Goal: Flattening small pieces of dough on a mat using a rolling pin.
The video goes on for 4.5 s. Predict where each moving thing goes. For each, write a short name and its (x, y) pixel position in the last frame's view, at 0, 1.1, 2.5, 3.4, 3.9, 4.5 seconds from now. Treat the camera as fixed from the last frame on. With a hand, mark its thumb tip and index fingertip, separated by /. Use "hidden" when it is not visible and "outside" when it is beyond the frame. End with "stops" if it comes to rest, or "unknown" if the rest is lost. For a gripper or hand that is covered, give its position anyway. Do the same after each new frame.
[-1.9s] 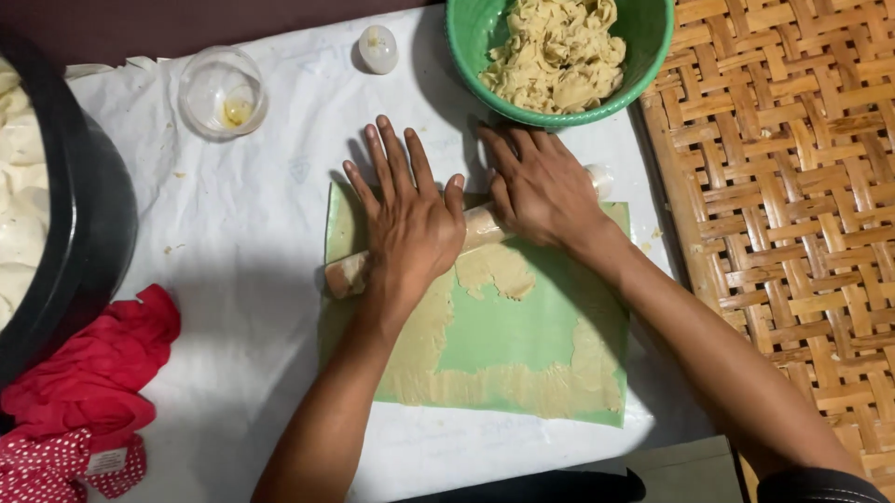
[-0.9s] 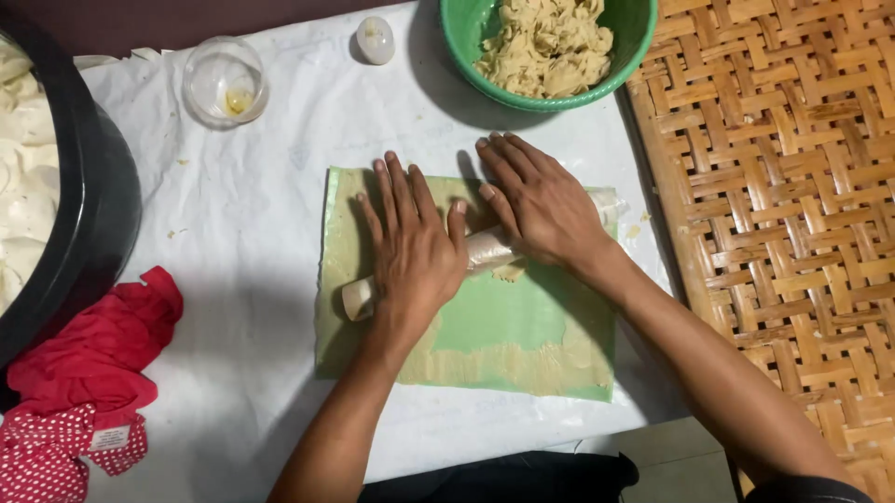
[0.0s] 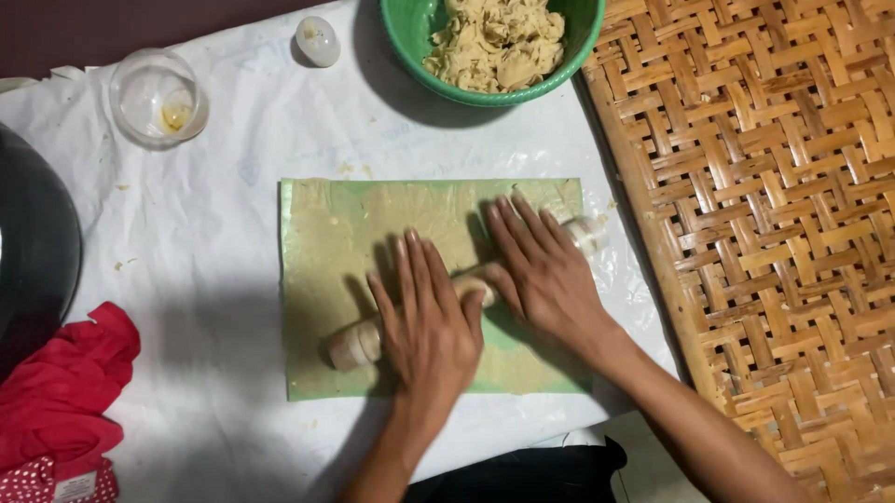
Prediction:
plastic-wrapped wooden rolling pin: (466, 291) (384, 272) (341, 263) (340, 268) (395, 257) (396, 285)
small piece of dough: hidden (564, 50) (437, 246) (438, 257) (439, 274) hidden
left hand: (479, 287)/(431, 246) (391, 292)/(366, 247) (364, 271)/(329, 241) (362, 274)/(330, 244) (383, 281)/(400, 233) (400, 260)/(368, 212)
right hand: (485, 271)/(492, 210) (559, 48)/(563, 17) (448, 255)/(440, 243) (430, 277)/(436, 269) (473, 341)/(450, 272) (440, 239)/(443, 180)

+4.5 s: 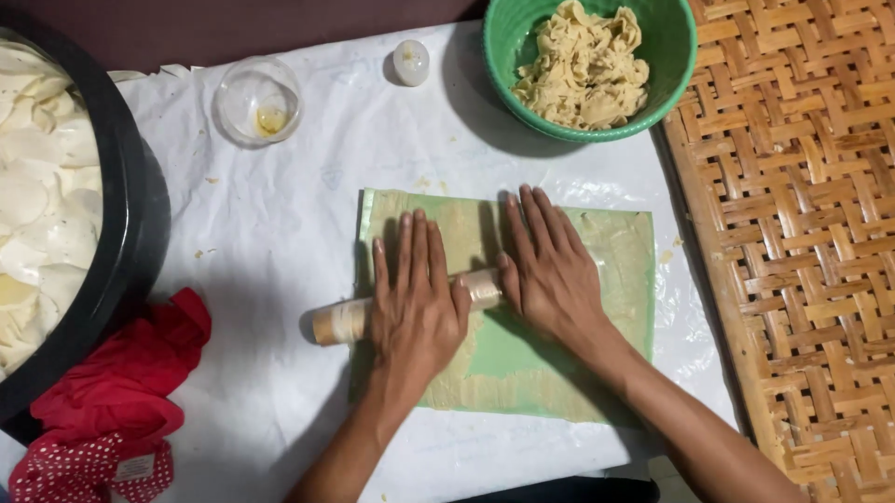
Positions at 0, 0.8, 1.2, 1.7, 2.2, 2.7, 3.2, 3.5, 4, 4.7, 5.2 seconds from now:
plastic-wrapped wooden rolling pin: (454, 295) (468, 295) (465, 297) (459, 262) (458, 266) (457, 265) (459, 282) (454, 292) (459, 316) (453, 266) (454, 263)
left hand: (460, 271)/(433, 222) (480, 277)/(444, 229) (485, 288)/(439, 234) (470, 202)/(419, 158) (468, 209)/(417, 163) (472, 213)/(424, 168) (475, 249)/(448, 203) (468, 261)/(445, 218) (485, 316)/(452, 266) (469, 221)/(429, 170) (467, 217)/(428, 168)
right hand: (501, 254)/(509, 196) (501, 280)/(526, 215) (542, 267)/(557, 215) (638, 53)/(634, 64) (638, 79)/(629, 66) (522, 289)/(519, 289) (539, 342)/(527, 307) (506, 220)/(527, 173) (518, 280)/(530, 215) (558, 86)/(568, 100) (575, 75)/(593, 85)

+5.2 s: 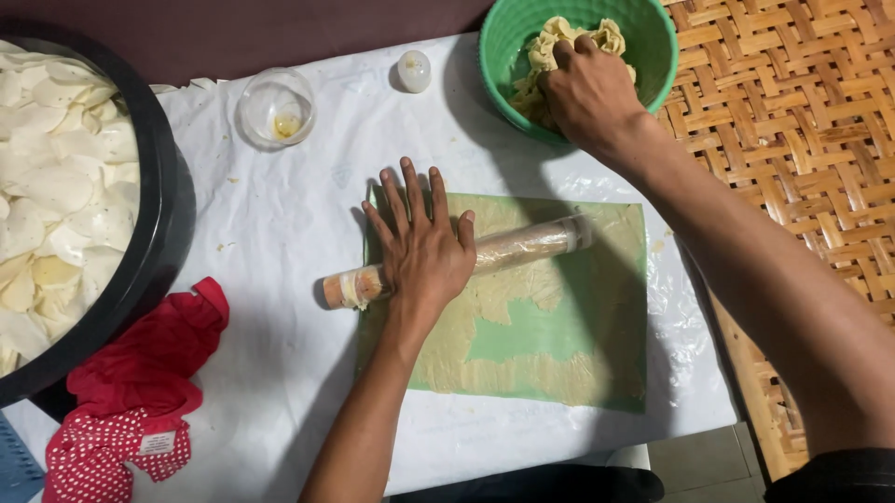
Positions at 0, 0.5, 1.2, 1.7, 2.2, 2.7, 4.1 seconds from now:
plastic-wrapped wooden rolling pin: (456, 260) (457, 260) (441, 237) (483, 249) (481, 247) (453, 254) (491, 318)
green mat coated with flattened dough: (503, 299) (503, 299) (503, 299) (503, 299) (503, 299) (439, 301) (440, 311)
small piece of dough: hidden (624, 201) (540, 244) (537, 246) (534, 251) (534, 251) hidden
left hand: (468, 215)/(430, 171) (507, 251)/(481, 227) (471, 252)/(446, 214) (507, 254)/(505, 214) (499, 257)/(507, 207) (452, 269)/(474, 211) (526, 324)/(484, 281)
right hand: (565, 83)/(582, 92) (620, 202)/(627, 189) (543, 253)/(542, 250) (546, 294)/(541, 260) (647, 251)/(660, 225) (577, 375)/(579, 365) (541, 323)/(548, 256)

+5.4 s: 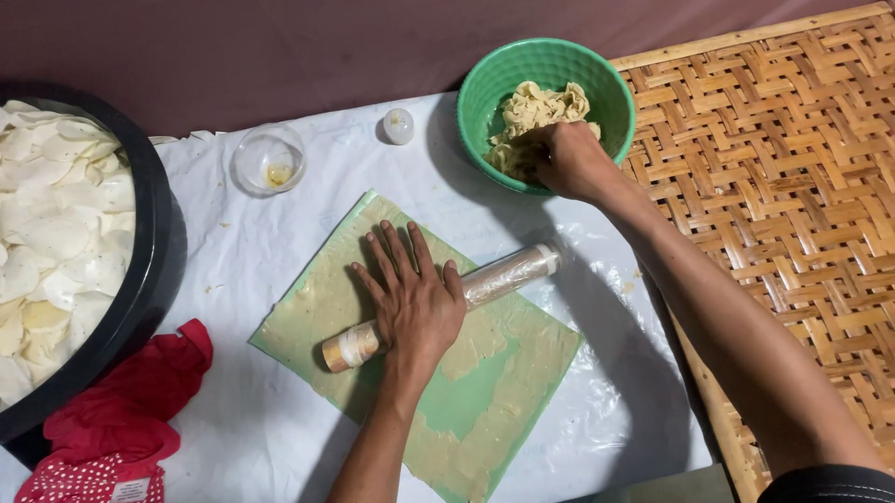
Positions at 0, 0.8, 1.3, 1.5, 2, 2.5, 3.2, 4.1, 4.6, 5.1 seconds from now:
plastic-wrapped wooden rolling pin: (441, 307) (441, 304) (439, 303) (442, 304) (442, 306) (445, 300) (454, 286) (461, 277) stops
green mat coated with flattened dough: (417, 347) (417, 347) (417, 347) (417, 347) (417, 347) (413, 339) (448, 362) (445, 342) stops
small piece of dough: hidden hidden (501, 269) (502, 323) (475, 330) (513, 302) (513, 302) (513, 302) hidden hidden
left hand: (448, 264)/(409, 224) (447, 264)/(408, 225) (453, 266)/(408, 227) (452, 266)/(409, 228) (454, 267)/(410, 230) (472, 320)/(455, 277) (455, 302)/(466, 267) (484, 232)/(458, 190) (476, 244)/(453, 204) (478, 242)/(445, 199)
right hand: (526, 164)/(515, 153) (541, 152)/(549, 152) (527, 282)/(519, 271) (523, 341)/(517, 328) (516, 386)/(507, 345) (532, 422)/(531, 435) (587, 357)/(576, 317) (524, 209)/(538, 214) (532, 236)/(544, 191) (528, 237)/(544, 196)

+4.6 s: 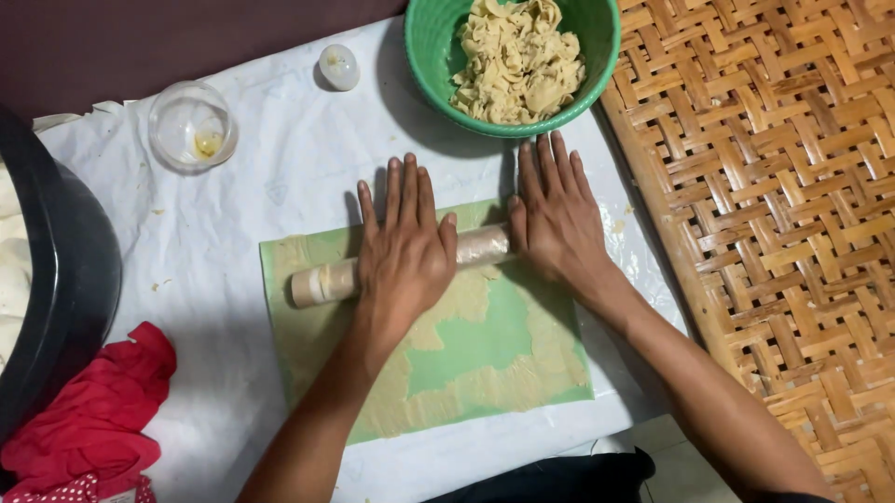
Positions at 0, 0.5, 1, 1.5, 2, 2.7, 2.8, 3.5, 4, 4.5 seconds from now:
plastic-wrapped wooden rolling pin: (445, 256) (439, 260) (447, 278) (441, 264) (442, 262) (438, 263) (442, 262) (440, 268) (441, 277) (443, 285)
left hand: (451, 215)/(422, 170) (453, 212)/(412, 165) (462, 239)/(426, 195) (468, 211)/(421, 165) (470, 210)/(420, 164) (469, 216)/(423, 171) (470, 218)/(423, 173) (469, 226)/(430, 183) (471, 238)/(434, 196) (478, 265)/(462, 215)
right hand: (514, 200)/(525, 145) (510, 201)/(526, 150) (513, 233)/(536, 179) (543, 123)/(542, 96) (504, 91)/(507, 98) (517, 298)/(521, 281) (522, 292)/(523, 281) (519, 320)/(501, 282) (505, 303)/(511, 295) (527, 339)/(516, 299)

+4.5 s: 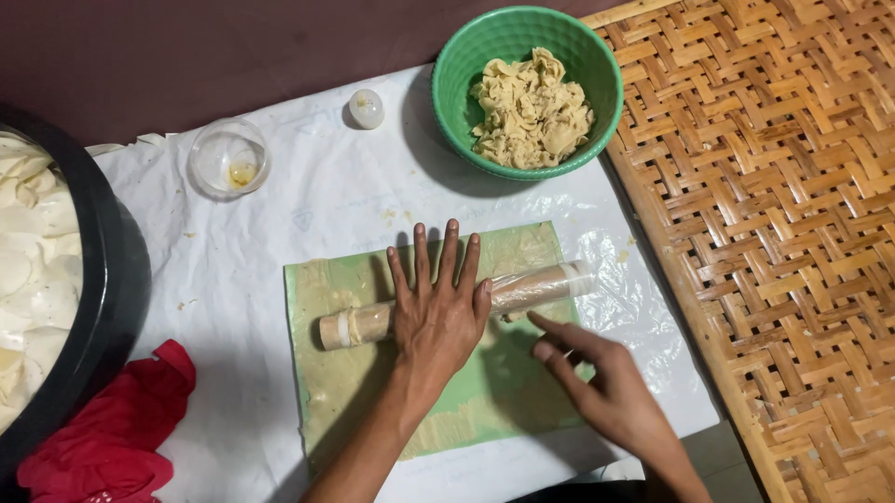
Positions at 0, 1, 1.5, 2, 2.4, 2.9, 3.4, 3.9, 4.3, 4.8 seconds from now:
plastic-wrapped wooden rolling pin: (454, 305) (453, 322) (453, 291) (452, 296) (451, 297) (456, 332) (453, 329) (456, 375) (445, 356) (460, 414)
left hand: (488, 284)/(472, 236) (499, 314)/(467, 269) (485, 257)/(455, 227) (485, 263)/(458, 230) (487, 274)/(467, 231) (495, 344)/(486, 292) (498, 331)/(471, 286) (515, 433)/(485, 379) (488, 353)/(480, 311) (519, 392)/(469, 355)
right hand: (538, 357)/(526, 318) (508, 280)/(521, 230) (520, 314)/(530, 308) (527, 330)/(523, 304) (550, 319)/(555, 278) (519, 300)/(544, 242) (510, 305)/(530, 244) (535, 408)/(547, 344) (540, 331)/(541, 274) (505, 354)/(503, 290)

